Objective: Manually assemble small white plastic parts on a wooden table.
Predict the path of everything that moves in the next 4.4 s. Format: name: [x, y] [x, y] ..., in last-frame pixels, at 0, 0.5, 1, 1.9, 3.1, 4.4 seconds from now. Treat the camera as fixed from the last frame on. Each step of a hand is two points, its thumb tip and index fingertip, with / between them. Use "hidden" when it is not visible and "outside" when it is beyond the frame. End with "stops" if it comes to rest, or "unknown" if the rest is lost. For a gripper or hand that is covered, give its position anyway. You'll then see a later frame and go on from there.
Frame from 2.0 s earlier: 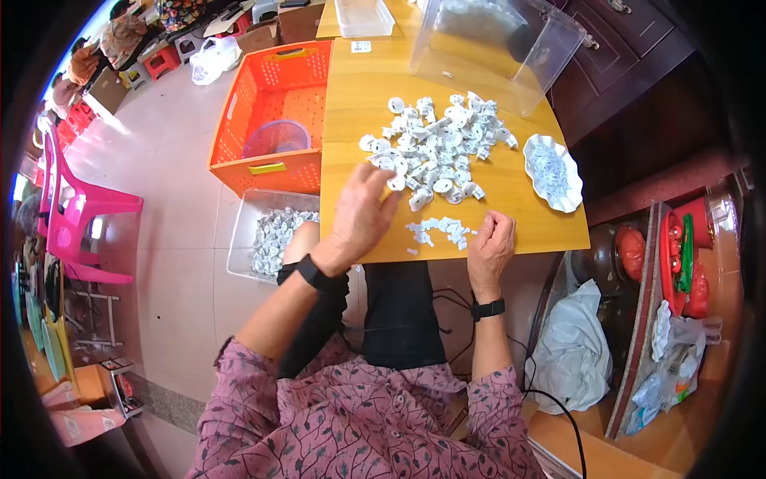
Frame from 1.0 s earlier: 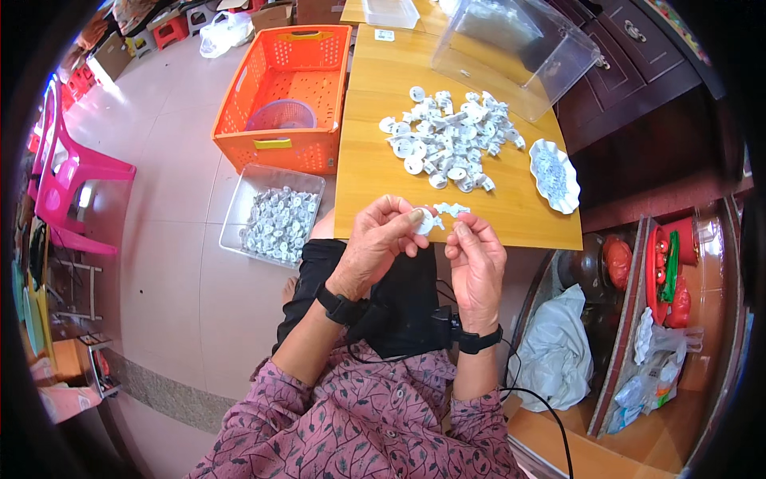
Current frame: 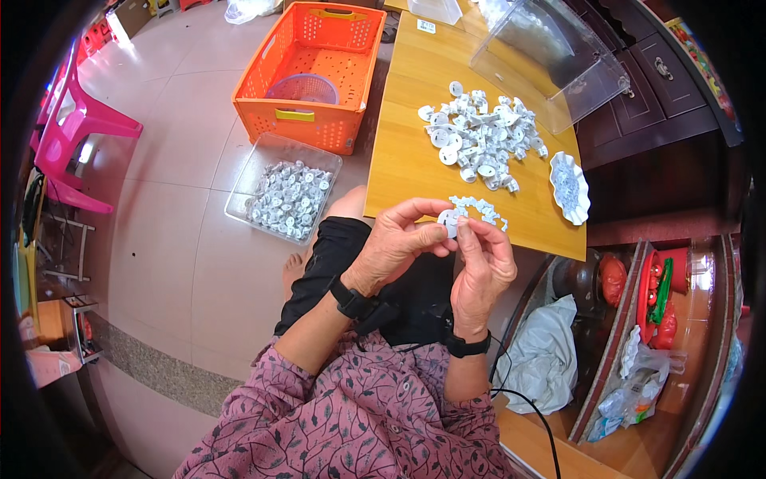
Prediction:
left hand: [439, 228]/[449, 207] [441, 230]/[450, 212] [441, 229]/[448, 215] [440, 230]/[448, 219] [433, 227]/[444, 220] [314, 177]/[317, 171]
right hand: [467, 227]/[470, 223] [462, 234]/[466, 229] [459, 239]/[461, 232] [459, 235]/[463, 233] [449, 241]/[450, 242] [481, 203]/[482, 207]

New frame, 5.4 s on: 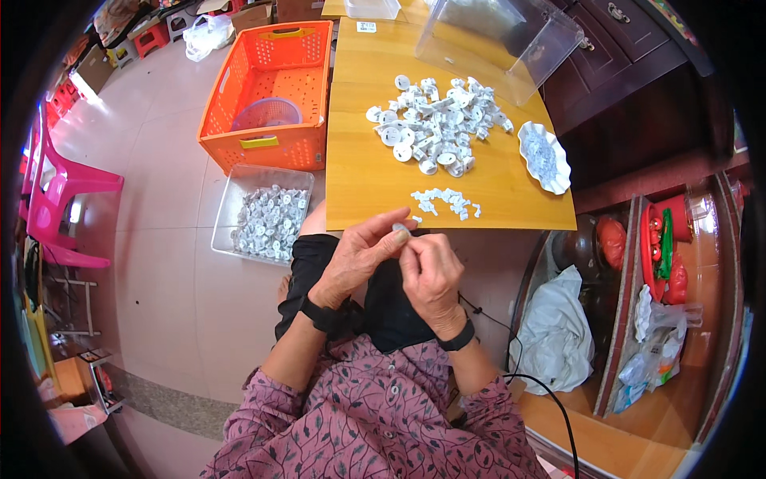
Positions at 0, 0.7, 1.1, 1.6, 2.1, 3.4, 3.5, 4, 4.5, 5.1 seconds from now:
round white plastic part: [401, 231] [371, 225] [380, 228] [388, 231] [389, 233] [391, 237] [391, 238] [389, 240] [389, 239] [383, 230]
tiny white plastic pin: [416, 219] [416, 219] [410, 224] [399, 232] hidden hidden hidden hidden hidden hidden
left hand: [398, 232]/[405, 211] [361, 224]/[374, 207] [370, 230]/[383, 206] [383, 242]/[386, 213] [388, 250]/[390, 218] [390, 254]/[392, 222] [390, 254]/[392, 223] [389, 255]/[394, 228] [389, 256]/[392, 228] [382, 247]/[384, 218]
right hand: [409, 243]/[415, 241] [426, 230]/[425, 219] [427, 227]/[430, 226] [402, 238]/[410, 236] [399, 238]/[407, 236] [402, 241]/[410, 239] [402, 241]/[410, 240] [401, 241]/[407, 241] [400, 239]/[405, 240] [394, 237]/[398, 238]

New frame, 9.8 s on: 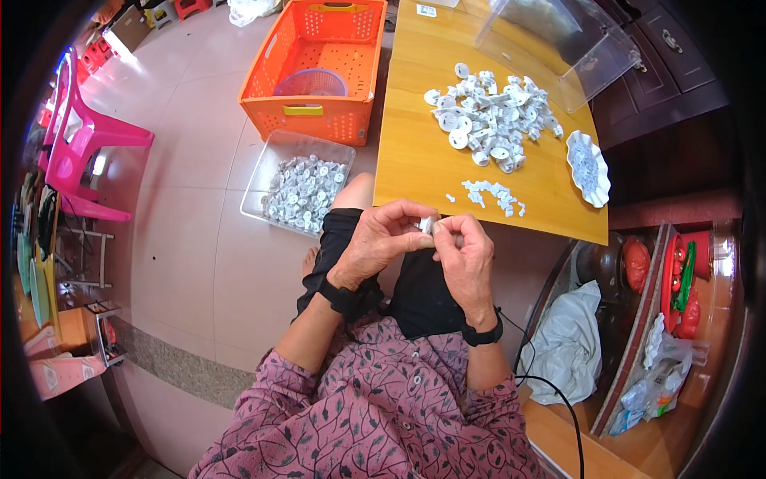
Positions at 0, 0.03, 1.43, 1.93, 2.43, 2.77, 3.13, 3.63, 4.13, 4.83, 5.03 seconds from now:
round white plastic part: [427, 225] [427, 225] [347, 176] hidden hidden hidden hidden hidden hidden hidden hidden
round white plastic part: [458, 139] [458, 139] [458, 139] [458, 139] [459, 157] [458, 170] [458, 186] [445, 210] [441, 214] stops
tiny white plastic pin: [450, 198] [450, 198] [450, 198] [446, 198] [454, 205] [460, 211] [467, 217] hidden hidden hidden hidden
left hand: [428, 239]/[433, 215] [428, 239]/[433, 214] [348, 185]/[347, 164] [340, 145]/[335, 140] [459, 140]/[454, 124] [461, 147]/[452, 140] [457, 183]/[450, 185] [436, 220]/[443, 195] [434, 228]/[442, 199] [437, 232]/[444, 208] [433, 235]/[441, 208]
right hand: [437, 227]/[440, 229] [437, 227]/[440, 229] [448, 215]/[451, 214] [449, 220]/[454, 200] [453, 217]/[455, 213] [459, 221]/[461, 216] [467, 222]/[469, 221] [459, 221]/[464, 220] [451, 223]/[458, 222] unknown

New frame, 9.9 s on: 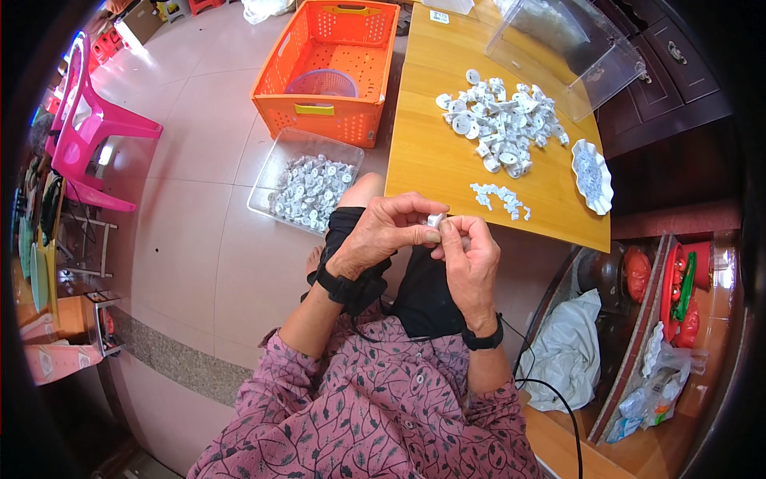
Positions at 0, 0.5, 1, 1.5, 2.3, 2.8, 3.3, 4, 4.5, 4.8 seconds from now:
round white plastic part: [436, 220] [436, 221] [432, 219] [433, 223] [431, 218] [402, 198] hidden hidden hidden hidden
left hand: [433, 236]/[443, 211] [434, 237]/[443, 214] [427, 230]/[437, 209] [430, 236]/[440, 213] [423, 227]/[434, 205] [398, 204]/[406, 187] [298, 161]/[300, 160] [312, 144]/[319, 140] [302, 140]/[308, 134] [276, 131]/[285, 125]
right hand: [446, 222]/[448, 228] [446, 223]/[448, 228] [441, 225]/[444, 230] [442, 229]/[446, 231] [440, 224]/[441, 227] [433, 234]/[436, 237] [435, 266]/[438, 264] [481, 277]/[480, 276] [468, 330]/[466, 326] [484, 330]/[476, 319]

